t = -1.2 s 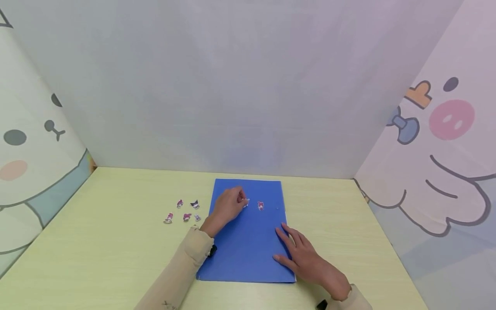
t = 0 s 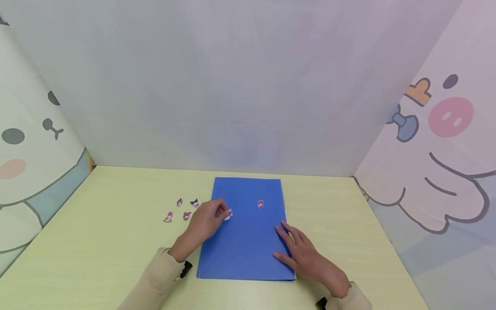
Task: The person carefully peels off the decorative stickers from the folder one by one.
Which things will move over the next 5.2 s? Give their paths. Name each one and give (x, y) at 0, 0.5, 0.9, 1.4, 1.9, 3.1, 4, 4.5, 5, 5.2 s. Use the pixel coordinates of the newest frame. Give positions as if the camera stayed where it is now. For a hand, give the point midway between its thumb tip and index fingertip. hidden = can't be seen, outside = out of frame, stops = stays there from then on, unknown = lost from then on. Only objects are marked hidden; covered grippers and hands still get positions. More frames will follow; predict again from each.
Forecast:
purple and white cartoon sticker: (229, 214) (218, 223) (209, 229) (196, 234) (187, 239) hidden hidden hidden (184, 237) (184, 237)
left hand: (227, 216) (216, 224) (206, 231) (193, 235) (185, 238) (193, 232) (219, 212) (230, 206) (239, 204) (242, 205)

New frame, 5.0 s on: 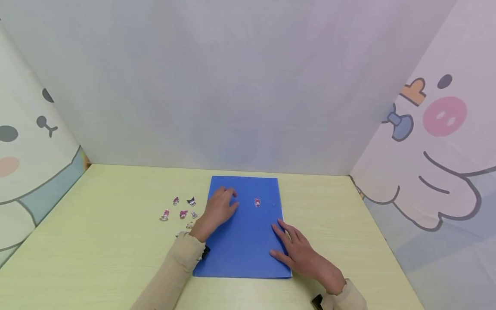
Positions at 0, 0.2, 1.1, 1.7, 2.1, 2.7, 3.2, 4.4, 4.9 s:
pink bunny sticker: (257, 202) (257, 202) (257, 202) (257, 202) (257, 202) (257, 202) (257, 203) (241, 214) (235, 218)
left hand: (236, 203) (239, 204) (252, 204) (258, 205) (259, 203) (258, 204) (257, 203) (242, 212) (237, 216)

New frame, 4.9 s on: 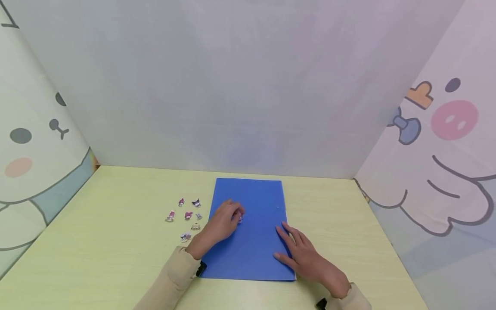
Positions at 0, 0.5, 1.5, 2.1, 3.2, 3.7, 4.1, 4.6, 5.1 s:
pink bunny sticker: (239, 220) (227, 225) (200, 223) (184, 226) (176, 227) (176, 229) stops
left hand: (241, 218) (226, 222) (198, 225) (182, 227) (175, 232) (182, 231) (197, 231) (216, 246) (227, 259)
right hand: (277, 244) (278, 244) (276, 243) (276, 243) (276, 243) (276, 242) (278, 240) (283, 235) (285, 236)

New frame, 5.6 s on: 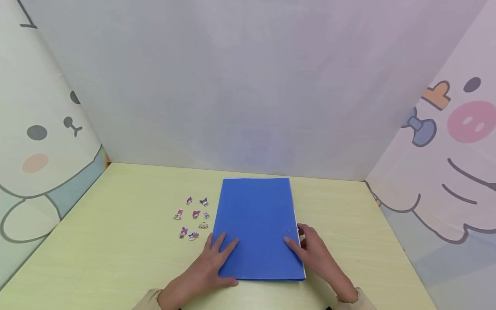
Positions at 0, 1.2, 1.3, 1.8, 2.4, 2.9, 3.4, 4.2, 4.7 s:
blue folder: (257, 226) (265, 225) (269, 225) (270, 225) (268, 230) (267, 235) (267, 236) (262, 234) (262, 233)
left hand: (237, 266) (270, 272) (270, 272) (266, 271) (260, 259) (239, 233) (228, 234) (229, 249) (242, 264)
right hand: (290, 235) (300, 222) (301, 224) (278, 244) (263, 258) (258, 262) (256, 277) (257, 276) (259, 269)

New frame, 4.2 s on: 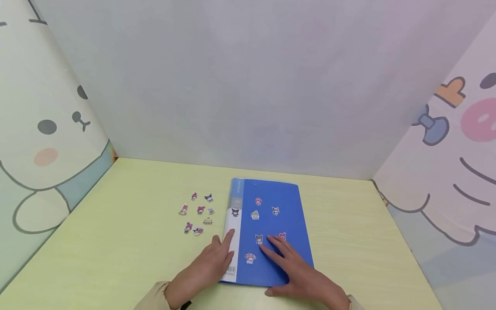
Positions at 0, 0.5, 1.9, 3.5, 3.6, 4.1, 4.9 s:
left hand: (234, 245) (246, 260) (247, 266) unknown
right hand: (262, 272) (264, 266) (285, 237) stops

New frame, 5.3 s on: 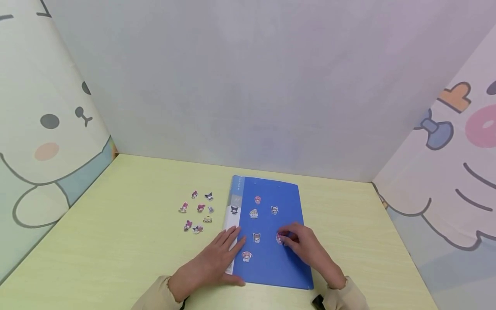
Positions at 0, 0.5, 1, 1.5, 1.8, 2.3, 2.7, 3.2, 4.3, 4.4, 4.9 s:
pink and white cartoon sticker: (280, 239) (280, 238) (280, 240) (279, 239) (280, 240) (282, 239) (289, 228) (303, 225) (322, 224) stops
right hand: (280, 240) (280, 241) (280, 240) (281, 241) (282, 241) (284, 240) (294, 231) (307, 224) (327, 227) (327, 226) (321, 226)

